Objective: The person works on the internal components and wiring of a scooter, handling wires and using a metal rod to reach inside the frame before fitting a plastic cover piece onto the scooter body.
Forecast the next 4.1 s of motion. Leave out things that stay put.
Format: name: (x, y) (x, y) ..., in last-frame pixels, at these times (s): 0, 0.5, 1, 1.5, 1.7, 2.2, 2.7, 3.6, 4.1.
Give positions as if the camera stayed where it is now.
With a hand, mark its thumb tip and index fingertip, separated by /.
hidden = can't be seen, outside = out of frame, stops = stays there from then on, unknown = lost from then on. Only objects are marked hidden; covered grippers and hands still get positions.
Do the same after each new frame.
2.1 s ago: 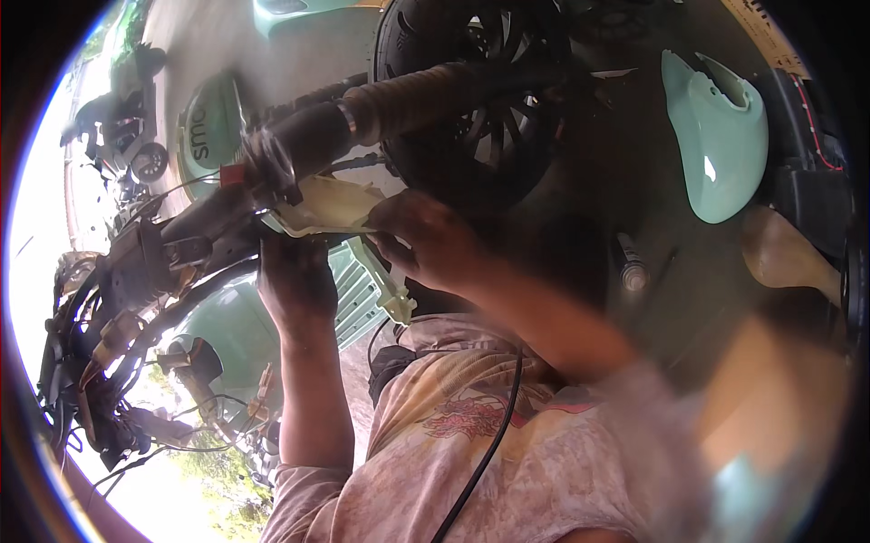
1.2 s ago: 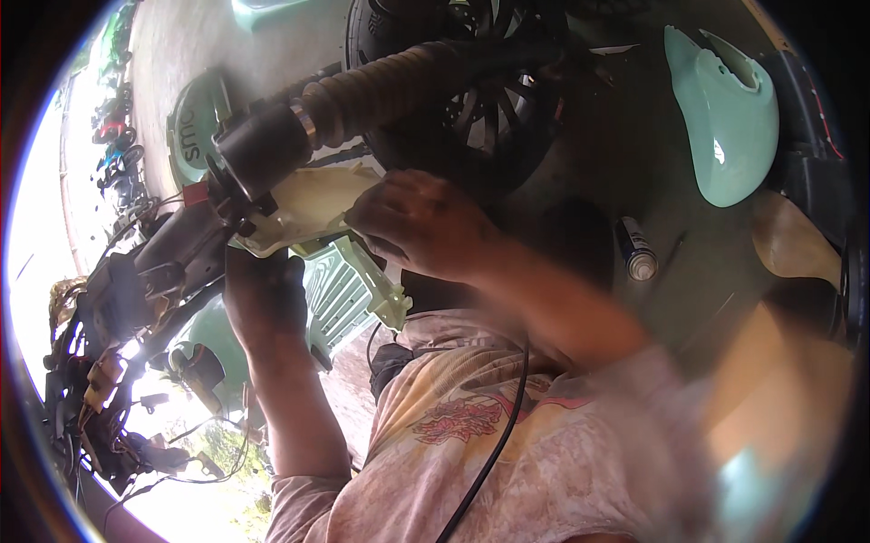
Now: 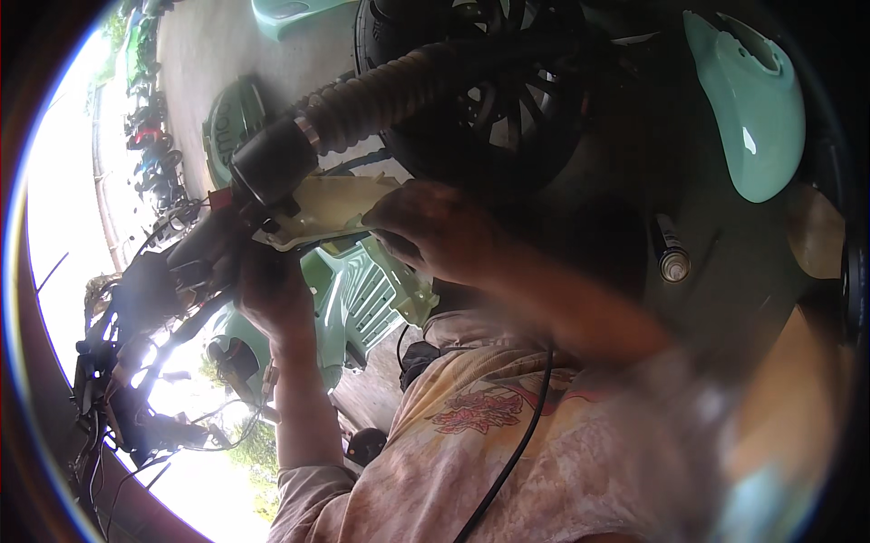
small mint-green plastic cover: (326, 209) (328, 209) (332, 206) (343, 174) (351, 169) (360, 154) (355, 162) hidden hidden
left hand: (275, 244)/(267, 226) (276, 242)/(257, 222) (276, 236)/(264, 218) (307, 179)/(298, 170) (281, 170)/(274, 163) (293, 149)/(294, 138) (290, 158)/(289, 152) (342, 101)/(331, 105) (401, 222)/(396, 212)
right hand: (385, 238)/(376, 223) (385, 233)/(374, 217) (384, 222)/(379, 205) (390, 201)/(380, 175) (397, 183)/(390, 166) (396, 174)/(398, 152) (391, 187)/(395, 163) (377, 94)/(374, 56) outside

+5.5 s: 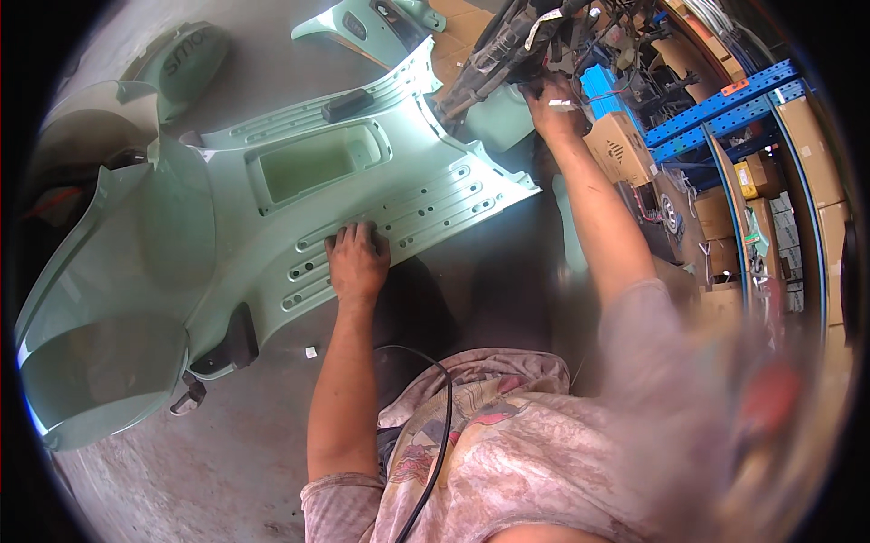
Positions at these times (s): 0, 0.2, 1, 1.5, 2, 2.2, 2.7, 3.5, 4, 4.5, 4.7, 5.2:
small mint-green plastic cover: (500, 119) (499, 119) (499, 114) hidden hidden hidden (528, 107) (498, 124) (501, 117) (504, 111) stops
left hand: (374, 234)/(369, 230) (375, 236)/(371, 231) (450, 196)/(440, 175) (523, 146)/(504, 90) (518, 125)/(506, 88) (519, 122)/(514, 88) (514, 130)/(512, 91) (490, 141)/(474, 90) (503, 150)/(483, 92) (498, 123)/(507, 86) (497, 136)/(501, 85) (502, 138)/(492, 83)
right hand: (526, 93)/(531, 86) (525, 93)/(527, 84) (514, 105)/(519, 86) (507, 99)/(510, 88) (513, 99)/(518, 91) (514, 96)/(515, 85) (517, 97)/(543, 83) (508, 128)/(490, 106) (507, 121)/(500, 106) (510, 117)/(490, 111) (505, 116)/(496, 111) (512, 113)/(502, 106)

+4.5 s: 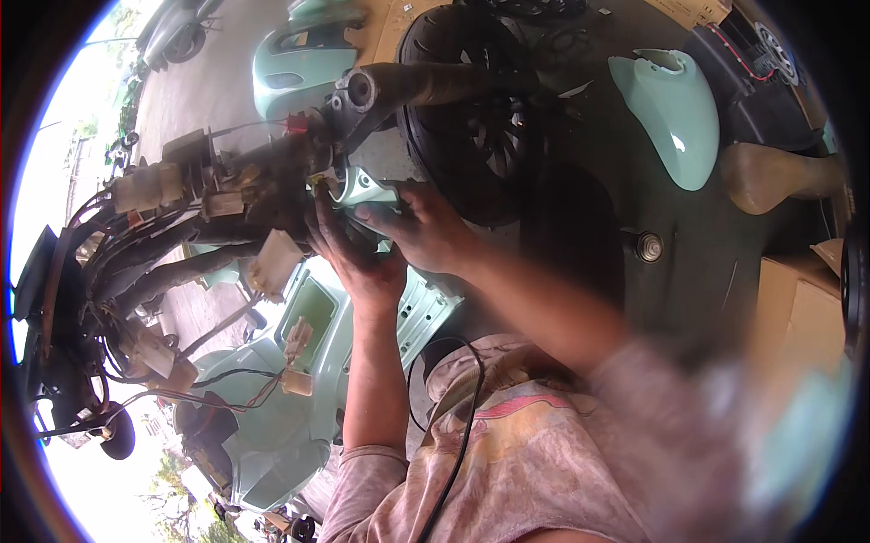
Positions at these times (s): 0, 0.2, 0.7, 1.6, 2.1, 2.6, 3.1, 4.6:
small mint-green plastic cover: (362, 198) (357, 202) (349, 211) (349, 205) (352, 194) (352, 191) (353, 200) (347, 198)
left hand: (370, 217)/(321, 192) (387, 228)/(316, 199) (388, 234)/(311, 201) (392, 225)/(312, 198) (391, 220)/(321, 197) (382, 215)/(319, 191) (391, 227)/(321, 192) (387, 237)/(313, 198)
right hand: (364, 215)/(359, 199) (358, 221)/(357, 206) (351, 227)/(352, 202) (357, 221)/(357, 190) (357, 210)/(364, 194) (358, 211)/(367, 198) (359, 216)/(359, 191) (358, 226)/(350, 203)

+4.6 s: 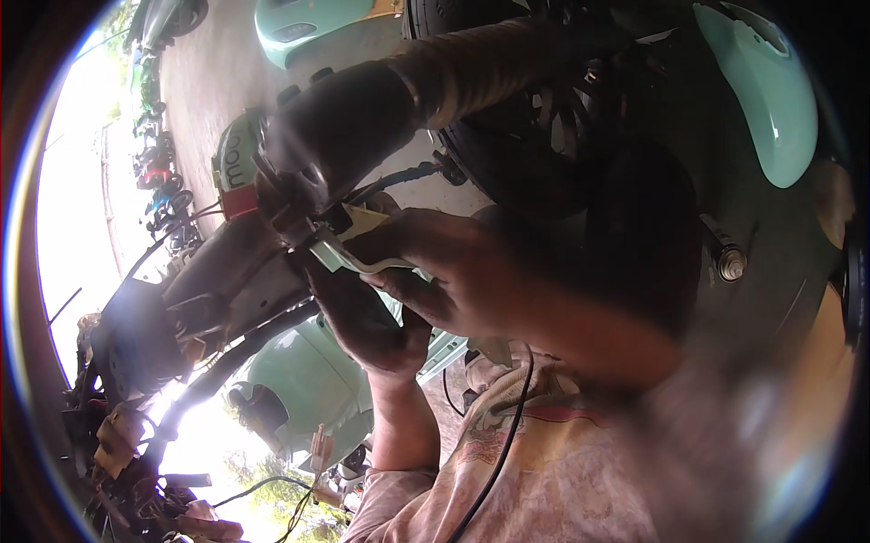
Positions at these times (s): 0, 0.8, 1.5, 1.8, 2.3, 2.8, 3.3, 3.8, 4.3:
small mint-green plastic cover: (356, 239) (358, 235) (355, 229) (351, 236) (363, 250) (378, 234) (393, 227) (389, 230) (387, 238)
left hand: (417, 283)/(315, 235) (345, 330)/(325, 288) (341, 331)/(335, 274) (347, 320)/(321, 272) (365, 306)/(326, 266) (383, 295)/(337, 244) (389, 293)/(339, 239) (379, 291)/(335, 237) (388, 300)/(340, 242)
right hand: (374, 283)/(358, 258) (377, 296)/(348, 269) (379, 303)/(354, 270) (377, 282)/(362, 260) (384, 284)/(378, 254) (389, 268)/(391, 225) (403, 258)/(403, 234) (400, 253)/(409, 226) (402, 271)/(401, 247)

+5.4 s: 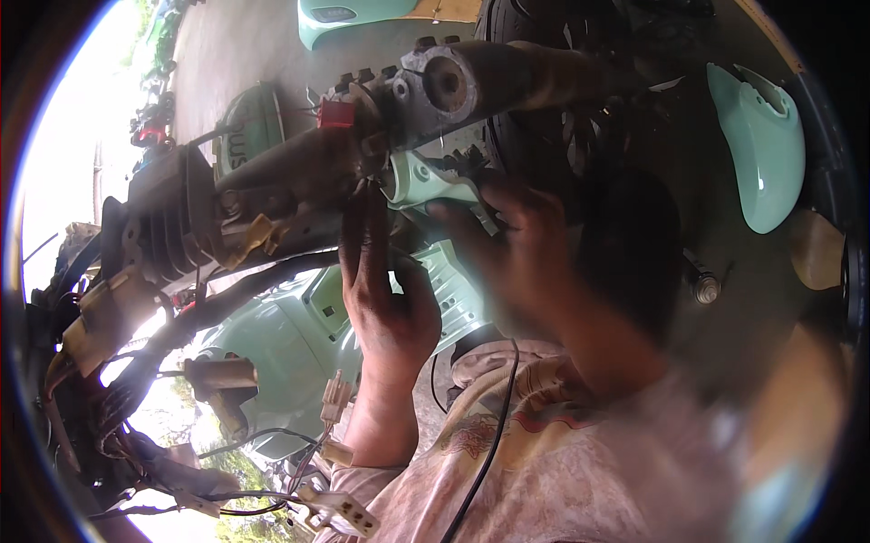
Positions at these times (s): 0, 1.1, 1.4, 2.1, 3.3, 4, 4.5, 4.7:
small mint-green plastic cover: (430, 186) (417, 213) (432, 232) (406, 232) (426, 225) (434, 242) (434, 248) (430, 249)
long metal rod screwdriver: (755, 280) (755, 280) (755, 280) (738, 352) (795, 281) (563, 276) (543, 215) (535, 207)
left hand: (390, 264)/(381, 194) (372, 295)/(348, 240) (361, 279)/(340, 245) (356, 251)/(328, 224) (479, 240)/(378, 229) (480, 264)/(380, 243) (481, 270)/(374, 246) (481, 273)/(371, 250)
right hand: (438, 221)/(445, 188) (429, 277)/(435, 232) (543, 284)/(564, 239) (693, 376)/(697, 379) (747, 375)/(752, 366) (660, 334)/(649, 303) (640, 243)/(631, 225) (634, 226)/(626, 211)

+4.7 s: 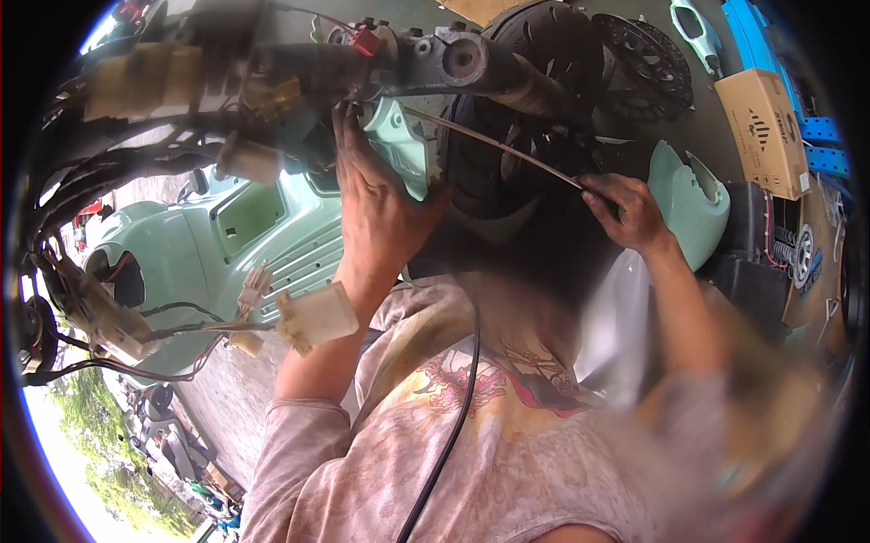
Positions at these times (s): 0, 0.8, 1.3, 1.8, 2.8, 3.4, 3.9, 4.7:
small mint-green plastic cover: (398, 144) (393, 138) (390, 141) (375, 161) (340, 185) (360, 180) (380, 156) (380, 156)
long metal rod screwdriver: (506, 147) (506, 132) (575, 165) (640, 281) (608, 305) hidden hidden hidden
left hand: (437, 186)/(353, 112) (418, 182)/(343, 112) (418, 186)/(340, 114) (341, 181)/(321, 137) (279, 176)/(277, 153) (322, 187)/(304, 152) (329, 143)/(328, 134) (336, 178)/(338, 161)
right hand: (586, 195)/(582, 181) (589, 170)/(590, 158) (649, 236)/(653, 224) (633, 324)/(635, 328) (585, 389)/(583, 393) (672, 363)/(673, 365) (729, 361)/(731, 364) (667, 288)/(672, 287)

